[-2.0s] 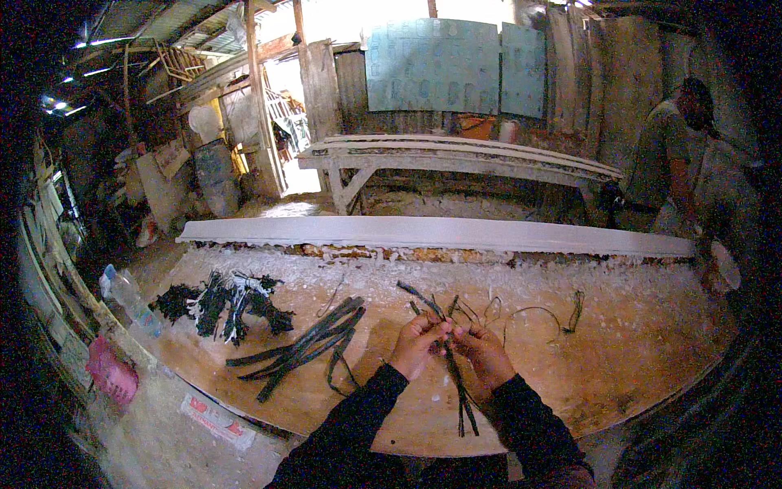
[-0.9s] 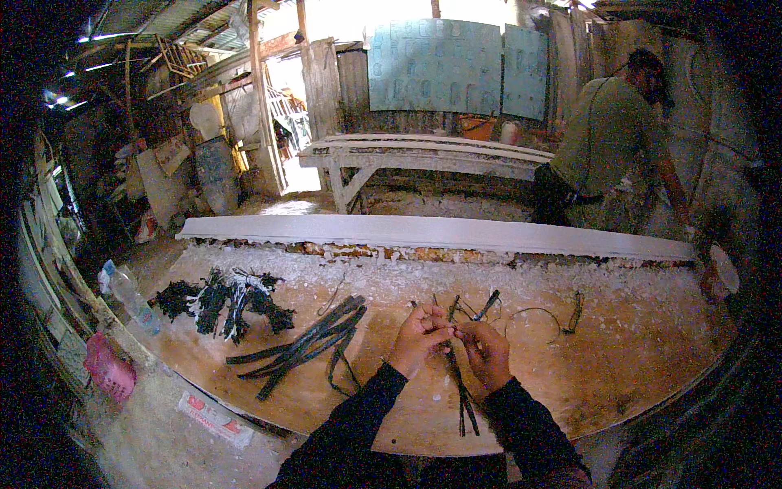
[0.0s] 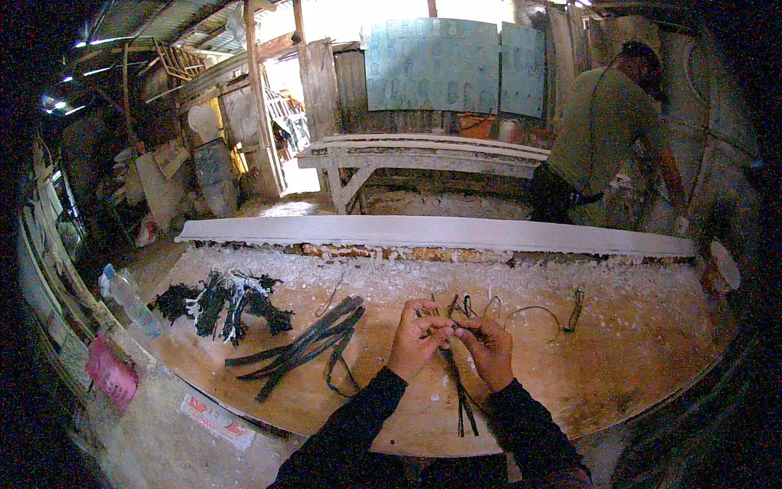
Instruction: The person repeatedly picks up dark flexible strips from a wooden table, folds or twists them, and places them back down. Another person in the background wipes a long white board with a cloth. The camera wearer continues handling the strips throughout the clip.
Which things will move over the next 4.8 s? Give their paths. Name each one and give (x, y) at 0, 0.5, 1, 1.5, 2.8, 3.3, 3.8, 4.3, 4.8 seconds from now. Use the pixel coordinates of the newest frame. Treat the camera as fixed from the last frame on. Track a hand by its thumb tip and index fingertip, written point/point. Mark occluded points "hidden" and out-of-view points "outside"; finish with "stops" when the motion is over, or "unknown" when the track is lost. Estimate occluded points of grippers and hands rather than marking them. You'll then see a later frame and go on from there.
thin black plastic strip: (453, 323) (455, 327) (454, 331) (453, 331) (450, 332) (458, 326) (468, 322) stops
left hand: (451, 329)/(438, 307) (450, 334)/(444, 318) (451, 330)/(435, 315) (450, 329)/(451, 325) (440, 322)/(439, 320) (444, 328)/(444, 318) (449, 329)/(449, 323) (453, 337)/(450, 332) (449, 334)/(444, 334)
right hand: (460, 332)/(460, 327) (459, 333)/(460, 330) (460, 335)/(462, 330) (467, 333)/(463, 329) (457, 339)/(466, 332) (485, 316)/(485, 305) (464, 329)/(468, 313) (469, 323)/(469, 319) (479, 315)/(472, 314)

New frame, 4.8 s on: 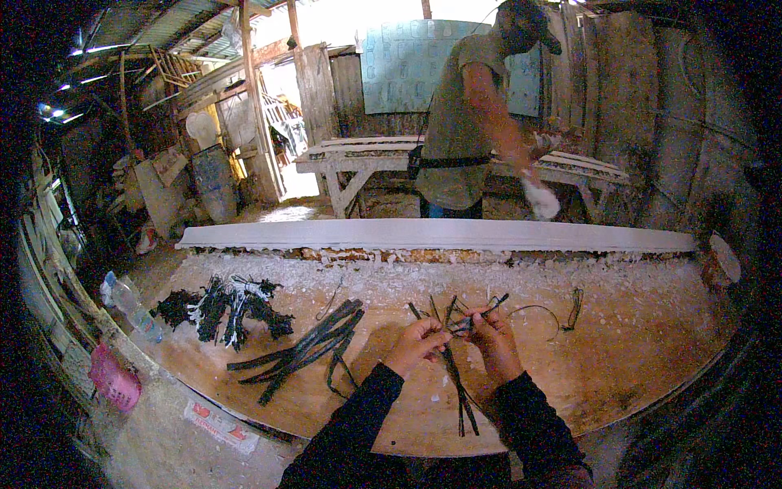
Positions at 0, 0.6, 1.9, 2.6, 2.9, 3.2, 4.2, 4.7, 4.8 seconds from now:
thin black plastic strip: (468, 322) (460, 318) (434, 339) (471, 334) (445, 326) (436, 339) (437, 335) (440, 338) (455, 334)
left hand: (448, 334)/(443, 335) (439, 322)/(435, 324) (420, 322)/(421, 319) (464, 354)/(454, 353) (428, 318)/(420, 320) (422, 320)/(420, 319) (417, 314)/(411, 316) (434, 328)/(434, 327) (444, 335)/(444, 334)
right hand: (477, 315)/(469, 314) (491, 314)/(482, 308) (449, 362)/(449, 359) (485, 318)/(487, 314) (468, 331)/(468, 327) (452, 359)/(448, 351) (453, 343)/(454, 340) (451, 351)/(455, 349) (462, 335)/(467, 335)

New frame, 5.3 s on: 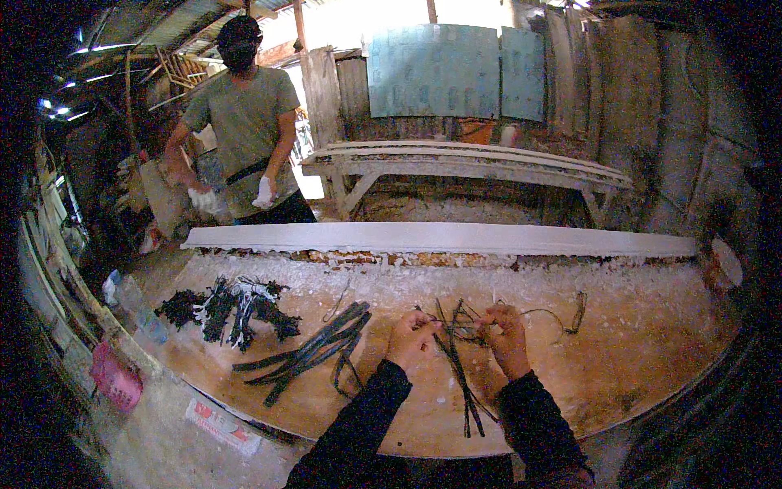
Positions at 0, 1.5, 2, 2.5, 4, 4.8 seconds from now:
thin black plastic strip: (462, 328) (437, 339) (466, 338) (482, 335) (482, 340) (455, 337)
left hand: (439, 324)/(433, 324) (426, 320)/(422, 318) (458, 342)/(457, 337) (479, 358)/(483, 357) (475, 361)/(475, 358) (414, 309)/(413, 310)
right hand: (477, 330)/(478, 325) (446, 363)/(447, 359) (469, 337)/(479, 338) (492, 319)/(495, 313) (490, 326)/(493, 323) (459, 342)/(462, 345)

